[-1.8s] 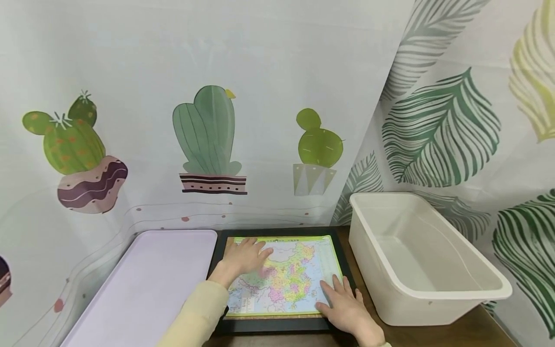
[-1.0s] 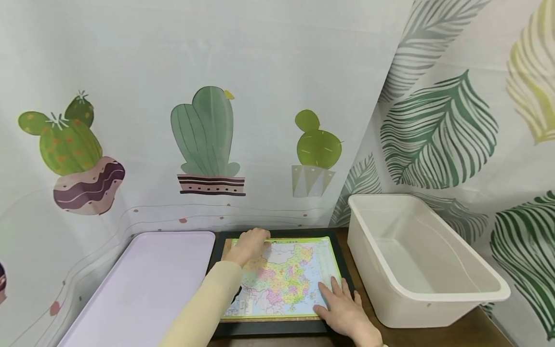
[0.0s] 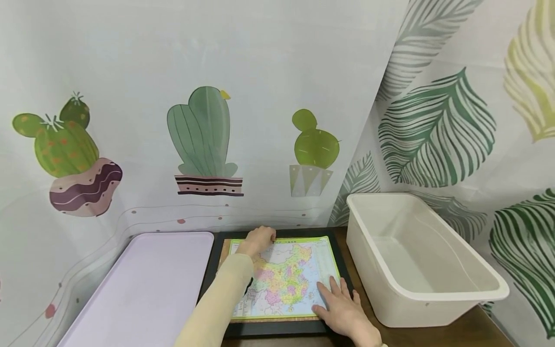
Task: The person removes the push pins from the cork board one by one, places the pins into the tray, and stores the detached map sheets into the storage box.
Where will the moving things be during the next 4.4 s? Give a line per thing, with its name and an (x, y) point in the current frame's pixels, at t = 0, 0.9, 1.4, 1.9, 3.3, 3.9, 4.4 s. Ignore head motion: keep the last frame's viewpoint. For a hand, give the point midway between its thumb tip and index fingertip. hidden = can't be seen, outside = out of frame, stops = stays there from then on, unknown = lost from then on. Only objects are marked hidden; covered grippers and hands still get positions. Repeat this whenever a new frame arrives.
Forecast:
small push pin: (273, 241) hidden hidden hidden hidden (252, 244) (233, 256)
left hand: (275, 242) (275, 242) (274, 243) (273, 242) (263, 236) (251, 243) (233, 256)

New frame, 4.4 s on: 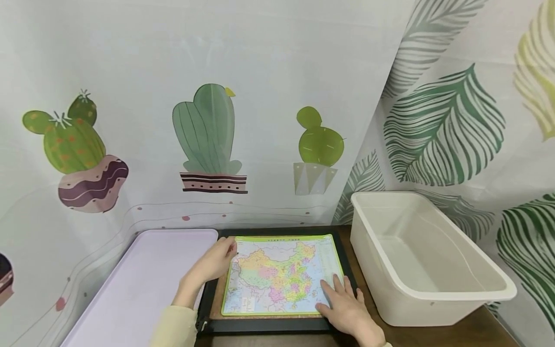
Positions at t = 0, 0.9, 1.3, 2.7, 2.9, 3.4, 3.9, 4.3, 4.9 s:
small push pin: (237, 254) (195, 274) (184, 279) (168, 288) (168, 289) (169, 290) (169, 291) (169, 291) hidden
left hand: (237, 253) (193, 275) (183, 278) (167, 287) (167, 287) (168, 290) stops

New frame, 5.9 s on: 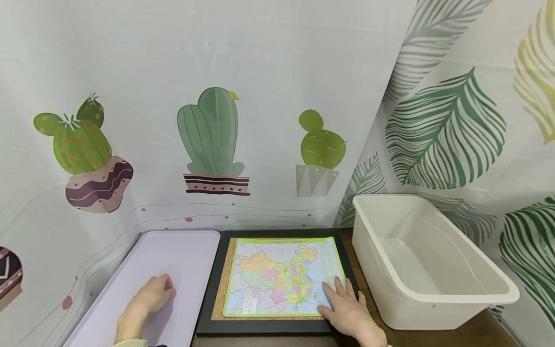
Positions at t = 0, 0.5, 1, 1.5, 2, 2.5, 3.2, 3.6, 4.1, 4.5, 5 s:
left hand: (173, 291) (174, 289) (175, 287) (177, 286) (183, 282) (202, 273) (235, 266) (235, 259) (238, 263) stops

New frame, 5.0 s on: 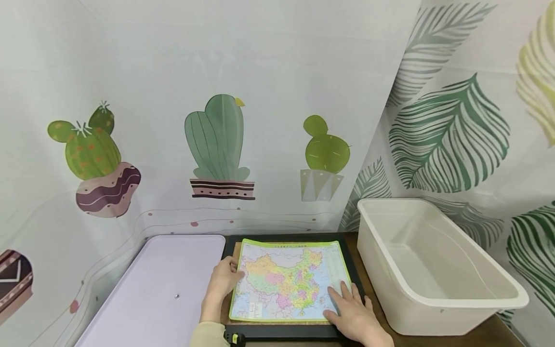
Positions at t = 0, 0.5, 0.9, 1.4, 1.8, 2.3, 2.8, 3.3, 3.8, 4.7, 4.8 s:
green-bordered map sheet: (292, 280) (292, 279) (293, 277) (294, 274) (294, 271) (293, 268) (292, 265) (289, 262) (287, 256) (290, 249) (291, 248)
left hand: (241, 270) (241, 268) (244, 262) (245, 255) (245, 251) (244, 249) (240, 247) (238, 245) (236, 244) (235, 239) (235, 238)

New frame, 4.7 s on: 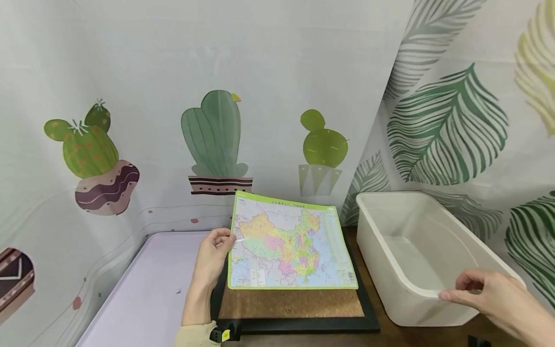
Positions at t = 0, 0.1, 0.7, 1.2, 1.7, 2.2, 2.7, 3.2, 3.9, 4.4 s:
green-bordered map sheet: (289, 244) (290, 243) (291, 222) (316, 209) (335, 197) (358, 213) (375, 225) (388, 232) (392, 241) (397, 251)
left hand: (234, 235) (234, 234) (234, 209) (255, 190) (276, 175) (306, 185) (324, 194) (340, 200) (355, 211) (364, 215)

